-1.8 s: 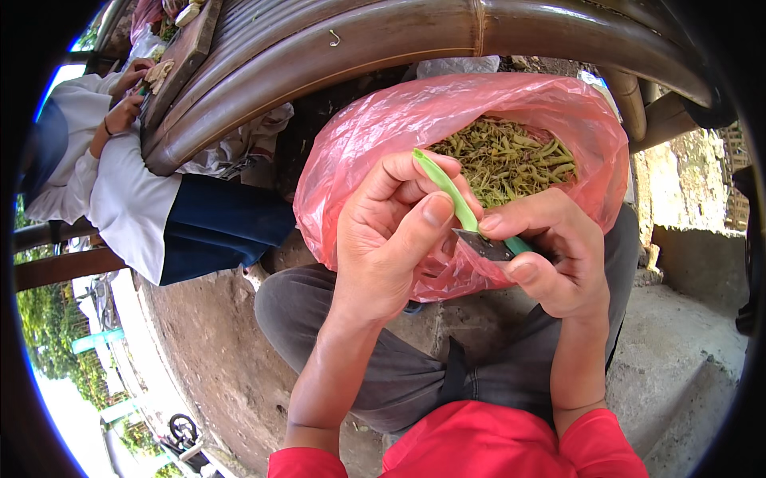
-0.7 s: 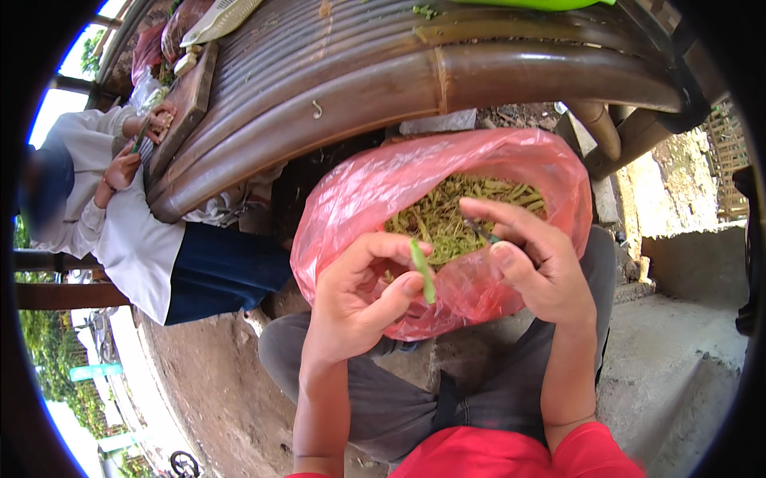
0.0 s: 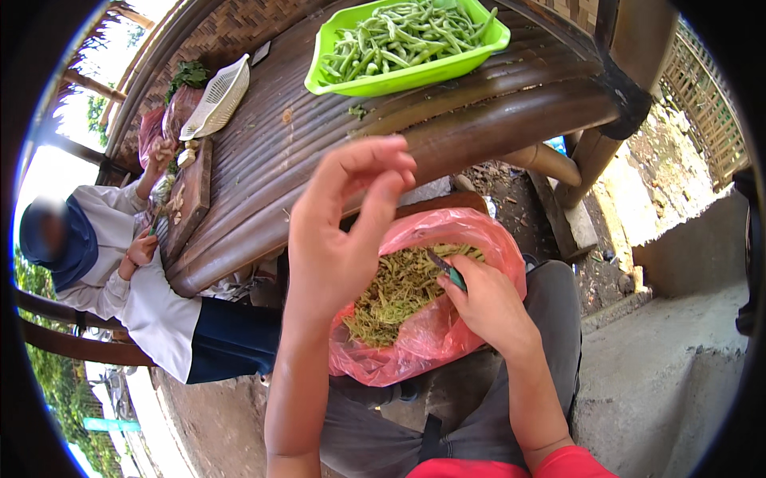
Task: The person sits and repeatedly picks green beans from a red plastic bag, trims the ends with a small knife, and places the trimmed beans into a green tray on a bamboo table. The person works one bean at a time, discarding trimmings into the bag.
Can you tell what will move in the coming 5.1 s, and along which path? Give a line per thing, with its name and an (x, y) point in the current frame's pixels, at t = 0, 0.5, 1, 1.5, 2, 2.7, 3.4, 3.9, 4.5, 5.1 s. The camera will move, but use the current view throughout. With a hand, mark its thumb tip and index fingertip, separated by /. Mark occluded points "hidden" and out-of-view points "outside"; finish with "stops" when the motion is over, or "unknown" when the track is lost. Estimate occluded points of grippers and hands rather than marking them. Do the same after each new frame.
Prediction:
green-handled utility knife: (452, 275) (503, 279) (517, 280) (520, 276) (538, 274) (524, 303) (545, 278) (487, 280) (452, 294) (442, 304)
red plastic bag of bean trimmings: (421, 296) (407, 299) (409, 308) (406, 304) (410, 300) (398, 306) (415, 312) (410, 311) (401, 299) (401, 299)
green bean with a wilted end: hidden hidden hidden hidden hidden hidden hidden hidden (397, 287) (416, 304)
left hand: (395, 189)/(387, 141) (425, 312)/(424, 271) (396, 277)/(388, 245) (380, 286)/(394, 260) (355, 289)/(372, 261) (376, 311)/(373, 290) (384, 342)/(392, 323) (392, 292)/(391, 276) (399, 306)/(399, 292) (378, 293)/(376, 287)
right hand: (445, 280)/(454, 266) (483, 283)/(496, 272) (485, 296)/(494, 269) (482, 288)/(476, 251) (495, 290)/(489, 252) (512, 339)/(488, 299) (513, 296)/(511, 269) (457, 283)/(452, 251) (421, 309)/(419, 270) (425, 311)/(411, 275)

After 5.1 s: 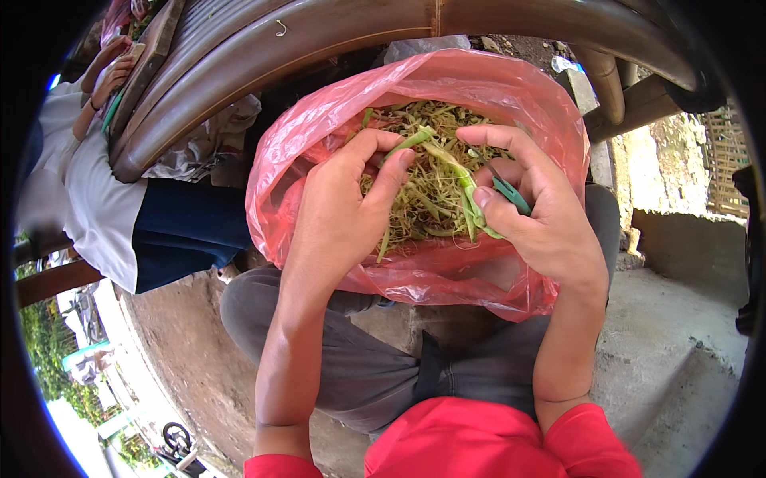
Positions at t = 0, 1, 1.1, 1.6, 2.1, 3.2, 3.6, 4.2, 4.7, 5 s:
green-handled utility knife: (507, 192) (523, 164) (518, 162) (506, 161) (501, 162) (450, 194) (448, 188) (470, 194) stops
green bean with a wilted end: (464, 185) (474, 148) (466, 142) (439, 134) (424, 148) (391, 145) (403, 142) (414, 153) (421, 145) (414, 152)
left hand: (406, 158)/(399, 151) (466, 205)/(432, 179) (467, 212)/(440, 163) (449, 172)/(435, 147) (444, 163)/(437, 141) (393, 157)/(375, 142) (401, 160)/(387, 145) (420, 169)/(409, 147) (398, 162)/(397, 130) (402, 167)/(402, 140)
right hand: (481, 197)/(466, 140) (485, 161)/(480, 107) (474, 158)/(479, 107) (459, 154)/(455, 137) (454, 152)/(451, 141) (457, 165)/(424, 139) (446, 155)/(427, 122) (481, 137)/(435, 132) (475, 141)/(434, 134) (470, 149)/(426, 133)

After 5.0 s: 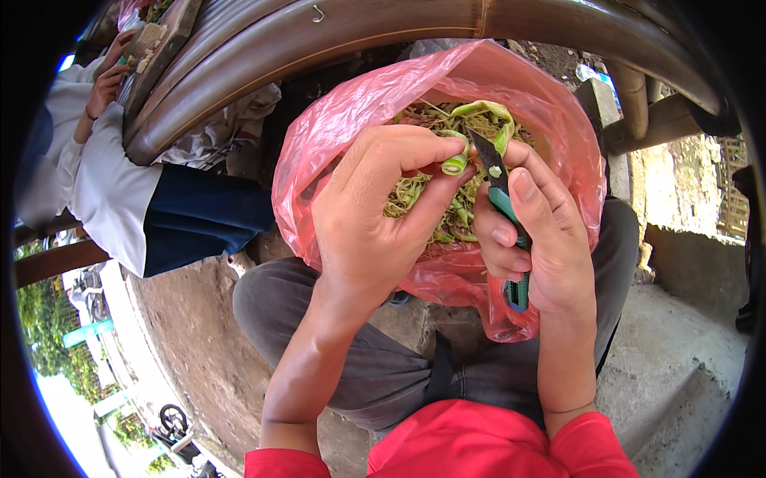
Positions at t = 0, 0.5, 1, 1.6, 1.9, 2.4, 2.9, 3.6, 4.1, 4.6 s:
green-handled utility knife: (505, 207) (510, 196) (518, 204) (522, 219) (502, 212) (491, 226) (562, 209) (476, 222) (522, 194) (544, 169)
green bean with a wilted end: (456, 157) (441, 178) (434, 172) (455, 175) (454, 153) (458, 162) (482, 220) outside hidden hidden
left hand: (441, 170)/(447, 144) (447, 207)/(428, 155) (400, 204)/(380, 125) (415, 186)/(421, 118) (423, 157)/(422, 95) (443, 182)/(444, 103) (465, 230)/(489, 163) outside (539, 72)/(574, 74) (434, 141)/(453, 111)
right hand: (516, 161)/(468, 138) (517, 154)/(480, 139) (532, 185)/(494, 119) (534, 230)/(498, 162) (496, 236)/(489, 173) (492, 250)/(476, 195) (572, 218)/(544, 155) (473, 233)/(473, 200) (512, 201)/(519, 164) (532, 170)/(539, 143)

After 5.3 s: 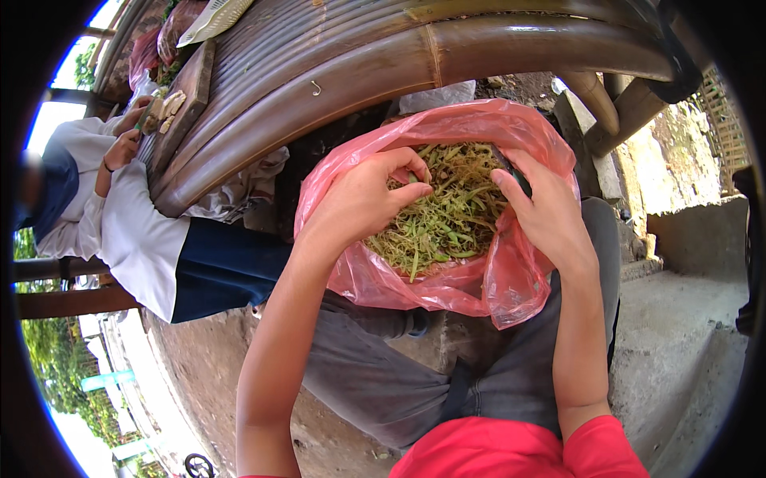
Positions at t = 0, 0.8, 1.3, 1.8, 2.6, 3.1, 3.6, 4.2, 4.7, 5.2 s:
green-handled utility knife: (515, 174) (486, 216) (468, 211) (490, 185) (463, 226) (507, 215) (517, 208) (513, 210) (504, 221) (501, 233)
green bean: hidden (437, 201) (454, 203) hidden hidden hidden hidden hidden hidden hidden
green bean: hidden hidden hidden hidden hidden (461, 215) (468, 209) (457, 215) (468, 235) (469, 261)
left hand: (423, 194)/(417, 185) (436, 213)/(441, 191) (432, 226)/(437, 203) (414, 259)/(416, 216) (395, 268)/(401, 237) (427, 237)/(427, 204) (426, 230)/(418, 191) (436, 230)/(436, 213) (438, 253)/(443, 237) (444, 259)/(447, 248)
right hand: (500, 175)/(507, 152) (496, 216)/(452, 172) (467, 221)/(443, 175) (486, 188)/(489, 163) (454, 240)/(462, 216) (473, 221)/(475, 207) (475, 210)/(477, 197) (472, 216)/(472, 203) (477, 224)/(468, 221) (475, 247)/(464, 242)

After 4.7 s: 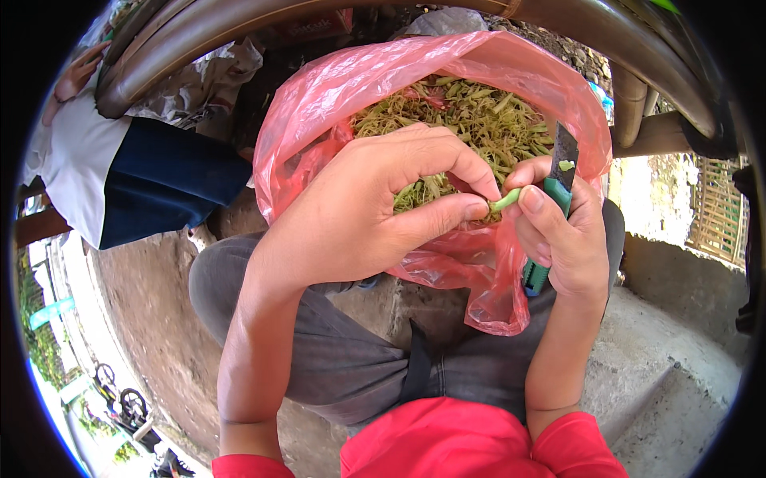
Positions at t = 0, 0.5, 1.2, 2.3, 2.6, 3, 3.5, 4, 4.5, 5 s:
green-handled utility knife: (554, 197) (553, 212) (542, 207) (571, 208) (573, 203) (580, 192) (557, 221) (533, 234) (582, 262) (568, 248)
green bean: (506, 200) (505, 236) (490, 220) (571, 217) (560, 208) (572, 173) (563, 167) (566, 181) (544, 175) (561, 191)
left hand: (462, 211)/(476, 193) (475, 225)/(481, 210) (465, 198)/(464, 179) (463, 207)/(465, 194) (456, 217)/(459, 210) (437, 205)/(439, 192) (404, 151)/(400, 121) (519, 204)/(538, 168) (489, 179)/(515, 154) (511, 185)/(533, 172)
right hand: (520, 189)/(504, 181) (517, 219)/(496, 206) (508, 213)/(489, 195) (562, 237)/(532, 197) (560, 219)/(537, 180) (572, 180)/(550, 155) (566, 173)/(540, 155) (564, 181)/(517, 176) (671, 273)/(560, 132) (594, 261)/(553, 163)

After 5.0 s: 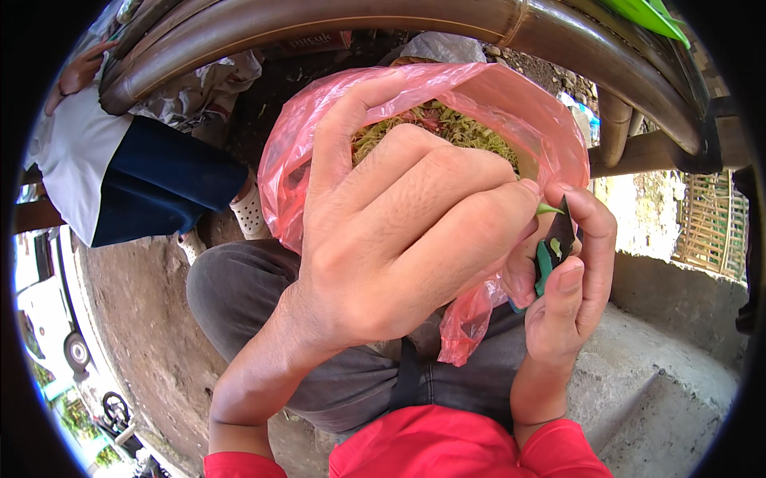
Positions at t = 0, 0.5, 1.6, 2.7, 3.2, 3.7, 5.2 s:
green-handled utility knife: (548, 258) (546, 254) (560, 252) (508, 209) (520, 161) (489, 157) (598, 202)
red plastic bag of bean trimmings: (424, 179) (424, 179) (424, 179) (424, 179) (430, 181) (430, 182) (447, 190)
left hand: (499, 204)/(518, 194) (497, 209)/(516, 189) (518, 250)/(535, 224) unknown
right hand: (571, 268)/(537, 185) (557, 274)/(530, 187) (593, 247)/(543, 184) (489, 206)/(499, 200) (494, 149)/(500, 127) (461, 167)/(462, 141) (588, 221)/(598, 157)

